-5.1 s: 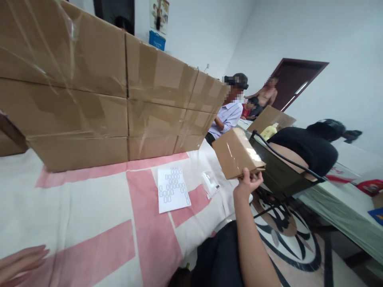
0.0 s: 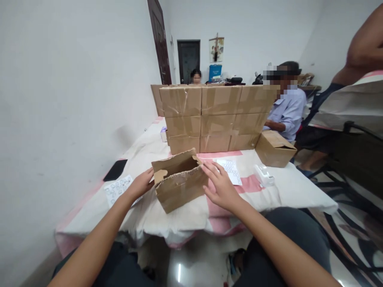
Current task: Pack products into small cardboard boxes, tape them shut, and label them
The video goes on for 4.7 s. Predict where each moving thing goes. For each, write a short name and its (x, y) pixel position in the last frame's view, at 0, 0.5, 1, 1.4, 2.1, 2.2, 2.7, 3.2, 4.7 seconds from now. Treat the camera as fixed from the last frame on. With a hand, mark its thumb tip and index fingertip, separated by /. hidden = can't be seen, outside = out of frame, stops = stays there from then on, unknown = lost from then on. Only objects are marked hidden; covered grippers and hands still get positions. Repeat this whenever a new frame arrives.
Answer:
long cardboard box with torn flaps: (180, 181) (182, 184) (184, 183) (187, 192) (182, 190) (182, 190) (183, 184) (186, 185) (188, 183)
yellow snack box: hidden (171, 158) (126, 140) (174, 167) (183, 181) (185, 181) (182, 188) hidden hidden
left hand: (158, 180)/(161, 169) (160, 177)/(159, 169) (120, 165)/(111, 162) (159, 175)/(152, 166) (172, 194)/(177, 178) (174, 192)/(177, 179) (168, 181)/(171, 174) (160, 189)/(171, 173) (123, 174)/(118, 171)
right hand: (206, 185)/(201, 166) (205, 182)/(203, 182) (207, 185)/(203, 185) (206, 187)/(203, 187) (203, 192)/(199, 192) (203, 193)/(199, 192) (206, 190)/(202, 189) (205, 183)/(207, 173) (205, 182)/(203, 172)

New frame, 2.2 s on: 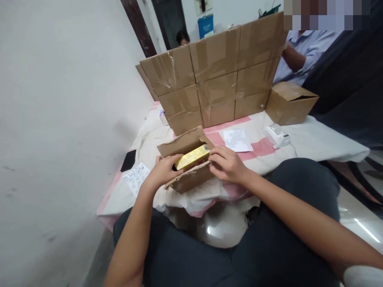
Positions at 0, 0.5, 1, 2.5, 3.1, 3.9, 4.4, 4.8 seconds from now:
long cardboard box with torn flaps: (189, 164) (189, 159) (193, 160) (196, 158) (197, 154) stops
left hand: (183, 169)/(184, 157) (174, 159)/(176, 152) (167, 167)/(176, 152) (135, 163)/(130, 161) (135, 157)/(130, 158) unknown
right hand: (211, 164)/(207, 164) (214, 161)/(210, 160) (213, 155)/(213, 144) (213, 154)/(208, 145) (217, 156)/(211, 145) (221, 157)/(213, 143) unknown

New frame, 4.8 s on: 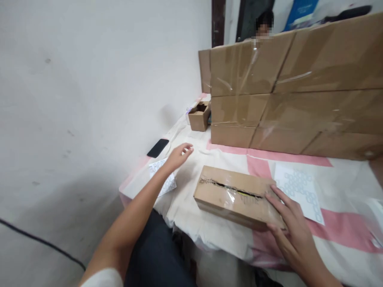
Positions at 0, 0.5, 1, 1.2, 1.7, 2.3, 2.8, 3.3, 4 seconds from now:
left hand: (192, 151)/(193, 147) (227, 210)/(238, 190) (243, 196)/(241, 174) (329, 243)/(323, 217) outside outside outside outside outside
right hand: (267, 219)/(265, 194) (362, 207)/(351, 192) outside outside outside outside outside unknown

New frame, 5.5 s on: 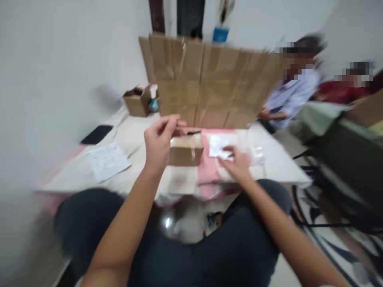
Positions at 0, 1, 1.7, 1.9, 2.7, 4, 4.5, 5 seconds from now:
long cardboard box with torn flaps: (184, 149) (180, 161) (177, 160) (176, 161) (174, 160) (171, 161) (179, 161) (180, 161)
strip of clear tape: (181, 134) (167, 154) (165, 153) (166, 154) (167, 157) (174, 152) (179, 147) (175, 152)
left hand: (174, 120)/(177, 121) (184, 137)/(175, 137) (182, 144)/(176, 136) (182, 143)/(175, 137) (181, 145)/(175, 137) (176, 137)/(174, 131) (180, 135)/(183, 122) (174, 140)/(179, 132)
right hand: (213, 158)/(220, 151) (197, 166)/(194, 152) (197, 166)/(194, 152) (198, 165)/(195, 152) (197, 165)/(195, 152) (174, 162)/(175, 147) (175, 160)/(180, 131) (171, 167)/(170, 134)

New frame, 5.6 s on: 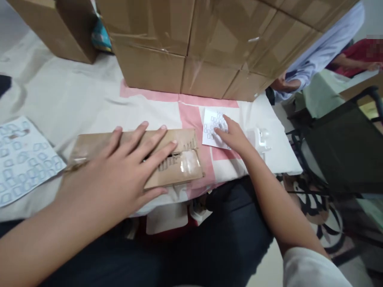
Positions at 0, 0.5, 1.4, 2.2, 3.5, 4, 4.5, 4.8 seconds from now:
long cardboard box with torn flaps: (141, 159) (92, 123) stops
sheet of blue-bordered labels: (215, 128) (209, 131) (193, 181) (193, 184) (190, 183) (192, 162) (188, 171) (190, 180)
strip of clear tape: (132, 134) (107, 118) stops
left hand: (170, 193)/(179, 145) (158, 159)/(171, 147) (188, 181)/(188, 171) (191, 177)/(183, 182) (184, 172)/(184, 180) (178, 160)/(179, 156) (179, 166)/(182, 164) (184, 180)/(189, 167)
right hand: (214, 130)/(220, 117) (212, 138)/(210, 130) (197, 181)/(193, 177) (198, 181)/(197, 182) (206, 177)/(211, 184) (206, 154)/(212, 161) (197, 166)/(199, 169) (190, 174)/(194, 180)

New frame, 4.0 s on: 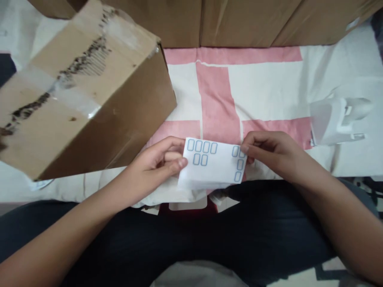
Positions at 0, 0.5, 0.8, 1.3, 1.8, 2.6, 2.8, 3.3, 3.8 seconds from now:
long cardboard box with torn flaps: (87, 96) (87, 96) (87, 96) (87, 96) (87, 96) (87, 96) (87, 96) (87, 96) (115, 114)
sheet of blue-bordered labels: (212, 163) (206, 175) (208, 192) (217, 203) (215, 205) (229, 111) stops
small label sticker: hidden hidden hidden (209, 179) (210, 174) (207, 169) (205, 164) (215, 168) (219, 178)
left hand: (192, 160)/(194, 150) (194, 167)/(199, 160) (200, 186)/(208, 168) (205, 184)/(208, 181) (202, 183)/(206, 187) (199, 175)/(201, 156) (199, 172)/(200, 152) unknown
right hand: (237, 151)/(245, 159) (221, 168)/(224, 169) (210, 180)/(215, 184) (208, 181)/(214, 188) (209, 182)/(219, 188) (207, 176)/(203, 175) (209, 169)/(207, 170) (215, 177)/(218, 179) (218, 181)/(225, 185)

